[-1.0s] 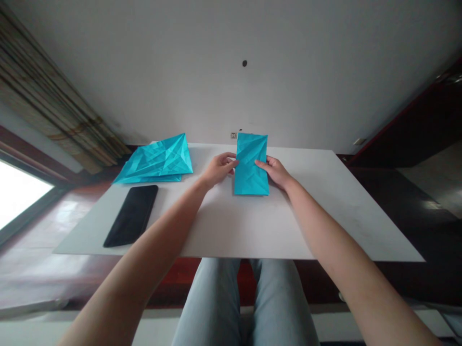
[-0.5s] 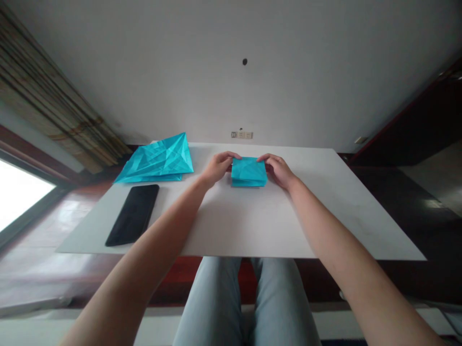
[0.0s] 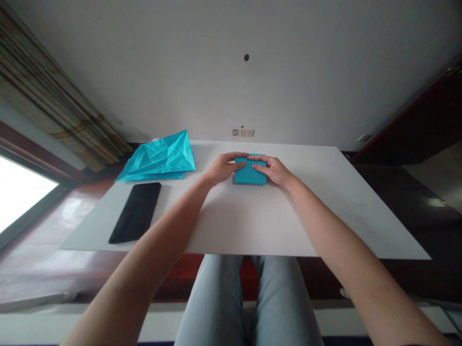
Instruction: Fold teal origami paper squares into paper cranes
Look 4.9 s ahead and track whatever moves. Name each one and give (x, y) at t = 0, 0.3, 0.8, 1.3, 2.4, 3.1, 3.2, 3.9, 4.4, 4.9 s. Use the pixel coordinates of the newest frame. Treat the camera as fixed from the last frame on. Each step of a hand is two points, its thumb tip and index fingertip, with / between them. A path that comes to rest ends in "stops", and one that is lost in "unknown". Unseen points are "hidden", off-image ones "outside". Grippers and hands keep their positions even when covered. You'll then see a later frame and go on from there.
teal origami paper: (250, 171) (251, 166) (252, 155) (251, 158) (252, 162) (244, 172) (245, 172) (248, 171) stops
left hand: (248, 164)/(248, 156) (246, 162)/(245, 149) (245, 160)/(241, 155) (236, 150)/(239, 143) (240, 151)/(243, 145) (247, 159)/(239, 161) (247, 159)/(240, 159) (248, 159)/(247, 156) stops
right hand: (251, 166)/(246, 159) (255, 163)/(252, 152) (256, 164)/(256, 143) (256, 168)/(256, 143) (258, 167)/(260, 141) (265, 151)/(257, 154) (257, 160)/(257, 157) (261, 155)/(252, 153) (254, 165)/(247, 153) (261, 154)/(265, 132)

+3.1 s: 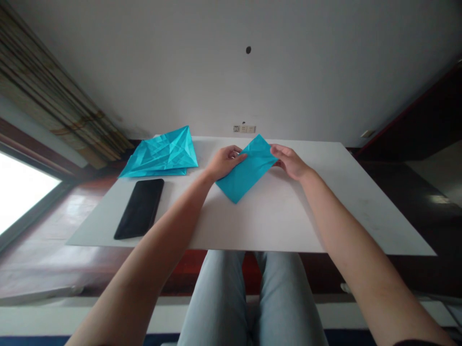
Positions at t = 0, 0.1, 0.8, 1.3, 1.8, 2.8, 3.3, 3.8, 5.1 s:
teal origami paper: (248, 168) (248, 169) (252, 167) (253, 171) (253, 169) (258, 135) (255, 159) (248, 166) (246, 153)
left hand: (250, 155)/(242, 157) (250, 155)/(243, 156) (251, 155)/(250, 152) (256, 161)/(251, 159) (254, 158)/(251, 156) (245, 140)/(237, 149) (250, 155)/(246, 148) (245, 150)/(243, 152) (241, 141)/(233, 142)
right hand: (269, 146)/(261, 150) (261, 156)/(261, 153) (265, 150)/(255, 148) (257, 160)/(250, 149) (265, 149)/(269, 127) (274, 139)/(265, 158) (268, 148)/(264, 148) (269, 153)/(264, 158) (253, 167)/(251, 163)

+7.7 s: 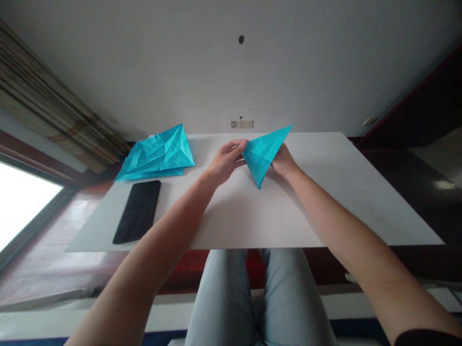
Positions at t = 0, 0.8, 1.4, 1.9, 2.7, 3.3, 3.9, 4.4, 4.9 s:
teal origami paper: (263, 154) (254, 159) (248, 150) (246, 150) (251, 167) (253, 168) stops
right hand: (252, 150)/(256, 151) (256, 149)/(251, 147) (255, 145)/(253, 143) (259, 147)/(257, 145) (257, 180)/(252, 166) (256, 171)/(253, 163) (257, 174)/(252, 167) (260, 173)/(253, 153) (260, 164)/(258, 159)

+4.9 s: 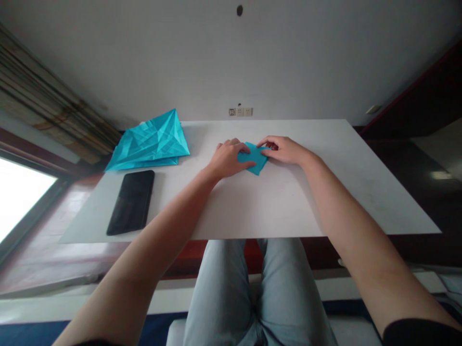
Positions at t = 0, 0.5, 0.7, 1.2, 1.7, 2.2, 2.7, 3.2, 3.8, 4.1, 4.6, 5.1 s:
teal origami paper: (254, 159) (254, 159) (254, 159) (256, 159) (255, 159) (251, 156) (250, 150) (255, 142) (252, 152) (254, 151) (257, 154) (257, 159)
left hand: (251, 163)/(249, 153) (248, 167)/(252, 157) (247, 163)/(252, 159) (253, 168)/(255, 157) (253, 172)/(248, 149) (254, 157)/(244, 152) (252, 142)/(245, 147) (250, 142)/(250, 134) (253, 147)/(247, 151) (245, 142)/(246, 137) (252, 149)/(249, 145) (251, 156)/(246, 148)
right hand: (260, 153)/(257, 149) (256, 156)/(262, 155) (253, 154)/(262, 153) (258, 153)/(261, 146) (255, 156)/(262, 151) (252, 149)/(258, 135) (253, 145)/(253, 135) (257, 133)/(251, 135) (255, 142)/(258, 136) (260, 138)/(258, 138) (257, 143)/(257, 139) (256, 143)/(255, 138)

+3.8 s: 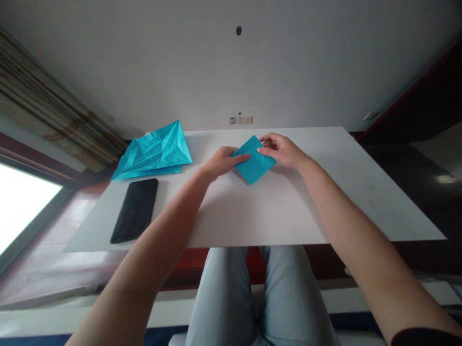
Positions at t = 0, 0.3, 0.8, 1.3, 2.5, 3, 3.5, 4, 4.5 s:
teal origami paper: (253, 160) (255, 159) (257, 162) (257, 166) (254, 146) (256, 148) (258, 147) (263, 142) (261, 143)
left hand: (253, 155)/(248, 159) (246, 150)/(246, 146) (252, 157)/(249, 153) (251, 164)/(247, 156) (250, 154)/(246, 147) (257, 158)/(249, 148) (257, 161)/(247, 141) (255, 158)/(248, 158) (242, 143)/(236, 139)
right hand: (255, 151)/(258, 145) (259, 146)/(258, 146) (257, 151)/(257, 147) (256, 151)/(255, 146) (256, 146)/(263, 146) (256, 144)/(258, 129) (254, 142)/(257, 146) (259, 138)/(262, 143) (260, 144)/(265, 146)

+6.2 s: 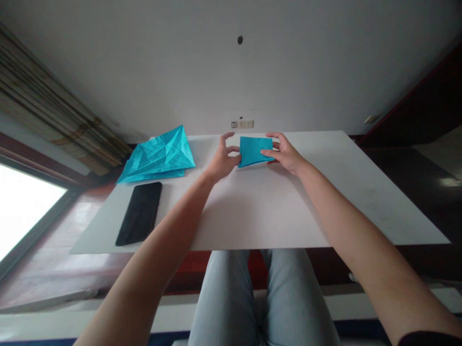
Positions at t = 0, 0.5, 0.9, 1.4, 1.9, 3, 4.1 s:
teal origami paper: (255, 151) (256, 168) (252, 173) (255, 167) (257, 164) (259, 171) (259, 172)
left hand: (243, 159)/(239, 137) (241, 173)/(255, 162) (248, 167)/(247, 168) (243, 164)/(244, 162) (248, 161)/(244, 157) (253, 173)/(258, 160) (256, 176)/(264, 169)
right hand: (259, 152)/(265, 137) (256, 162)/(259, 158) (260, 179)/(257, 169) (260, 167)/(261, 166) (261, 161)/(260, 156) (262, 163)/(261, 153) (274, 166)/(266, 160)

